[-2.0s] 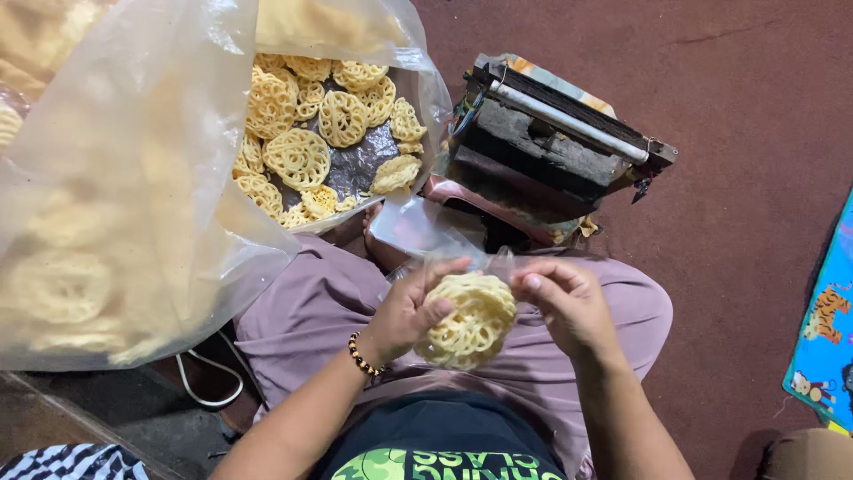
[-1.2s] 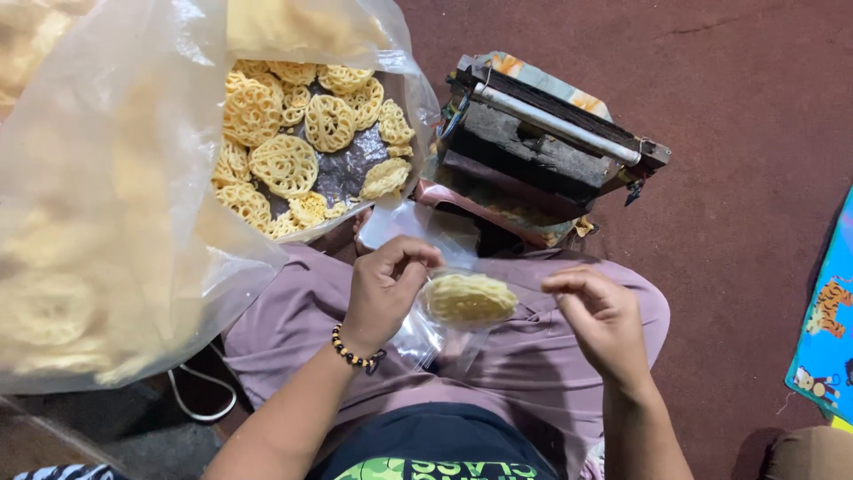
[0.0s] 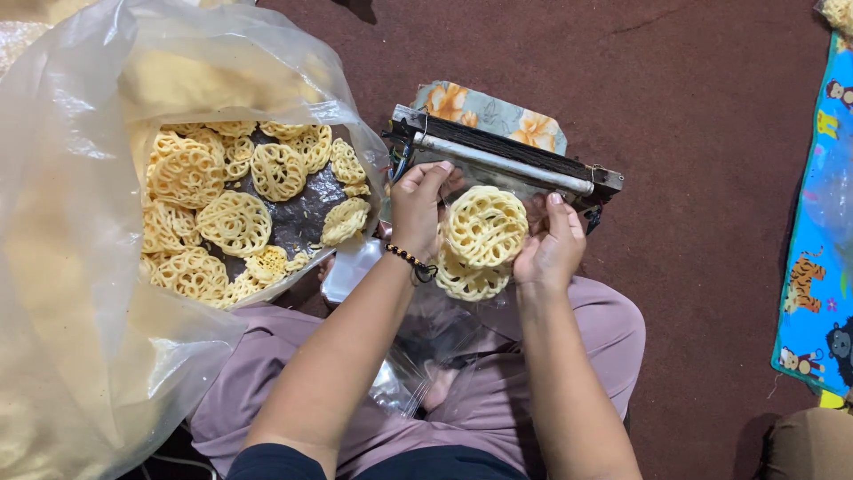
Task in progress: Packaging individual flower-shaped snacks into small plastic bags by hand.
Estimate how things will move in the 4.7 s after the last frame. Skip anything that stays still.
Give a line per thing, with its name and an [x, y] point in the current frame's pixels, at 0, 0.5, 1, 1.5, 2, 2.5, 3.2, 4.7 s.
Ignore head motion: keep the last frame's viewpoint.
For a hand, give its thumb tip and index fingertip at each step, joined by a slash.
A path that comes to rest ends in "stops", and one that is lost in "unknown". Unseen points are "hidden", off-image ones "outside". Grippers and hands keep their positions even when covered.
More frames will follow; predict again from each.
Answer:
small clear packet of flower snacks: [482, 237] [484, 242] [453, 354] [419, 405] hidden hidden hidden hidden
small clear plastic bag: hidden hidden hidden hidden [396, 377] [403, 355] [411, 367] [299, 361]
left hand: [449, 166]/[452, 166] [449, 173]/[451, 175] [401, 319]/[409, 315] [387, 408]/[390, 360] [382, 340]/[368, 306] [396, 302]/[408, 272] [391, 387]/[391, 325] [274, 373]/[262, 348]
right hand: [556, 200]/[553, 205] [558, 201]/[556, 202] [523, 319]/[510, 316] [449, 415]/[450, 363] [681, 356]/[681, 346] [592, 460]/[596, 450] [466, 327]/[458, 332] [228, 212]/[219, 205]

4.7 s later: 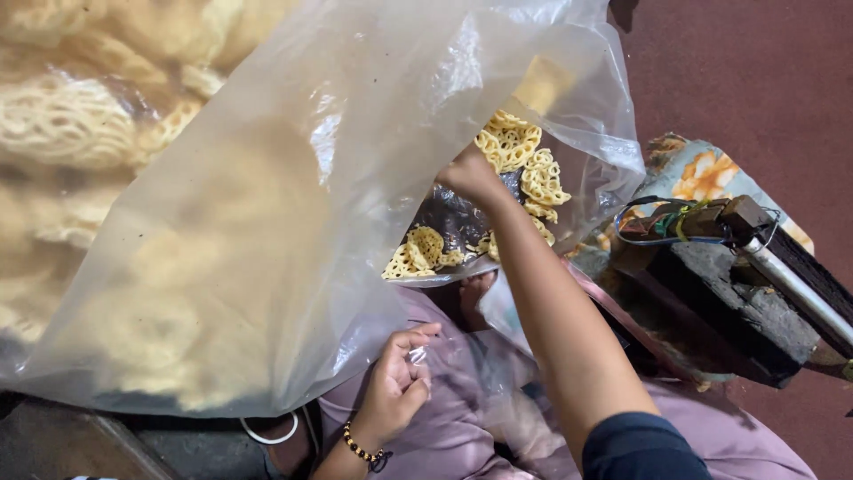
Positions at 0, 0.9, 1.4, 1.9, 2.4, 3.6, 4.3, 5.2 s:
small clear plastic bag: [446, 373] [573, 463] outside outside outside outside outside outside
pale flower-shaped snack: hidden [621, 394] outside [646, 472] outside outside outside outside
golden flower-shaped snack: hidden [639, 318] [747, 444] [699, 421] hidden [757, 456] outside outside
left hand: [425, 379]/[426, 352] [535, 404]/[551, 398] [599, 453]/[629, 431] [568, 462]/[619, 442] outside/[616, 435] outside/[604, 433] outside/[613, 464] outside/[613, 478]
right hand: [434, 189]/[424, 175] [665, 418]/[655, 386] outside outside/[681, 455] outside outside outside outside

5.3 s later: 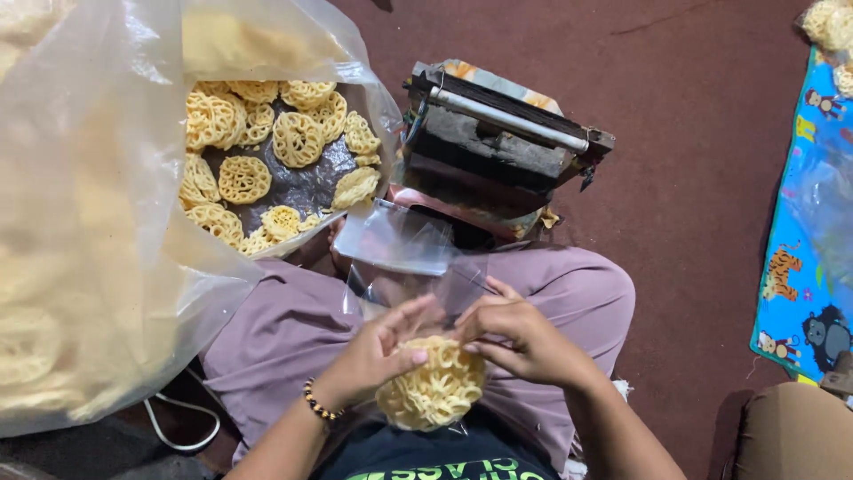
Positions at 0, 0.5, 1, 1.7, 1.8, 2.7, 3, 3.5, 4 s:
small clear plastic bag: [431, 363] [466, 303] [456, 293] [444, 313] [444, 313] [456, 290] [457, 290] [454, 299] [456, 298]
pale flower-shaped snack: [424, 392] [472, 311] [458, 298] [438, 323] [437, 323] [450, 306] [458, 308] [454, 314] [452, 314]
golden flower-shaped snack: [435, 380] [487, 305] [471, 293] [452, 318] [449, 318] [454, 296] [460, 299] [458, 305] [457, 307]
left hand: [429, 355]/[433, 300] [305, 261]/[294, 210] [366, 275]/[360, 228] [411, 278]/[412, 241] [402, 269]/[404, 238] [451, 320]/[440, 264] [436, 305]/[447, 279] [445, 302]/[444, 265] [439, 296]/[441, 290]
right hand: [466, 350]/[463, 349] [523, 304]/[518, 304] [510, 306]/[506, 306] [487, 320]/[483, 319] [486, 322]/[483, 321] [518, 273]/[506, 277] [521, 276]/[503, 276] [526, 279]/[515, 277] [530, 288]/[520, 284]

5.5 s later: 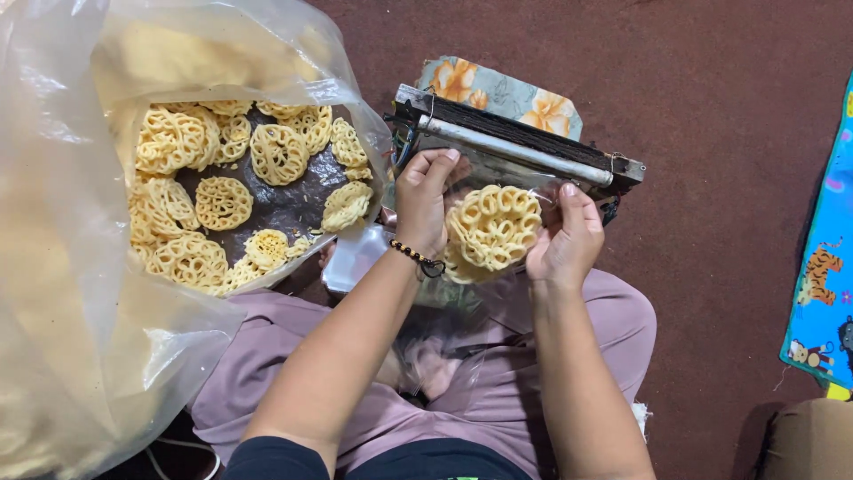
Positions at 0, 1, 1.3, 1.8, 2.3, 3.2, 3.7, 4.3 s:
small clear plastic bag: [494, 223] [484, 307] [472, 368] [416, 407] hidden hidden hidden hidden
pale flower-shaped snack: [477, 256] [467, 345] [462, 386] [422, 430] hidden hidden hidden hidden
golden flower-shaped snack: [496, 225] [484, 307] [470, 371] [420, 408] hidden hidden hidden hidden
small clear plastic bag: hidden hidden hidden hidden [413, 383] [382, 378] [277, 371] [283, 346]
left hand: [454, 154]/[454, 156] [478, 279]/[479, 280] [402, 326]/[408, 323] [378, 457]/[388, 363] [373, 384]/[382, 364] [330, 374]/[334, 324] [259, 340]/[263, 331] [258, 321]/[256, 324]
right hand: [568, 189]/[567, 192] [504, 286]/[510, 265] [574, 325]/[557, 324] [463, 420]/[464, 363] [461, 351]/[456, 312] [380, 344]/[372, 345] [291, 187]/[286, 173] [301, 147]/[290, 146]

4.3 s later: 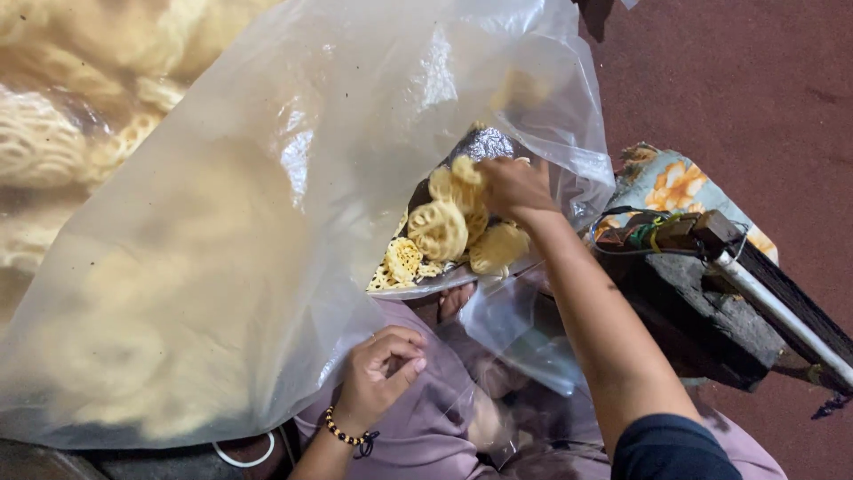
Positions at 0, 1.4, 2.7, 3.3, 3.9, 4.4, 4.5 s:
small clear plastic bag: [440, 393] outside outside outside outside outside [545, 474]
yellow flower-shaped snack: hidden [573, 433] [607, 478] outside outside outside outside
pale flower-shaped snack: hidden [631, 368] [730, 463] outside outside outside outside
left hand: [424, 358]/[420, 360] [514, 406]/[540, 393] outside/[622, 457] outside/[609, 431] outside/[562, 460] outside/[553, 457] outside/[532, 452]
right hand: [494, 177]/[475, 167] [594, 466]/[598, 407] outside outside outside outside outside

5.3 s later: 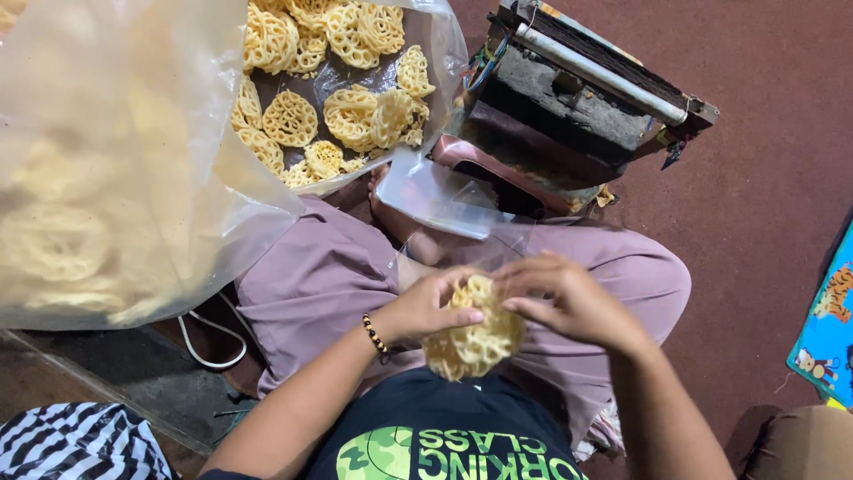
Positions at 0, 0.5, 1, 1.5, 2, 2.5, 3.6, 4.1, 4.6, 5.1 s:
small clear plastic bag: [473, 313] [471, 323] [480, 311] [500, 298] [511, 272] [573, 189] [558, 151] [533, 230] [490, 279] [473, 298]
yellow flower-shaped snack: [462, 347] [460, 357] [467, 343] [493, 315] [505, 277] [569, 195] [539, 182] [530, 239] [483, 294] [471, 315]
pale flower-shaped snack: [481, 317] [479, 327] [484, 317] [495, 303] [508, 268] [573, 187] [557, 151] [533, 227] [486, 278] [473, 296]
left hand: [477, 320]/[483, 274] [471, 317]/[481, 268] [470, 316]/[474, 255] [464, 277]/[472, 267] [460, 235]/[472, 231] [525, 156]/[528, 156] [538, 75]/[538, 79] [521, 202]/[524, 200] [457, 275]/[448, 193] [431, 299]/[437, 246]
right hand: [506, 305]/[498, 290] [497, 318]/[495, 294] [526, 296]/[528, 247] [577, 295]/[570, 283] [605, 273]/[598, 273] [641, 197]/[635, 191] [636, 134]/[634, 131] [558, 220]/[549, 211] [508, 344]/[541, 260] [501, 333]/[497, 281]

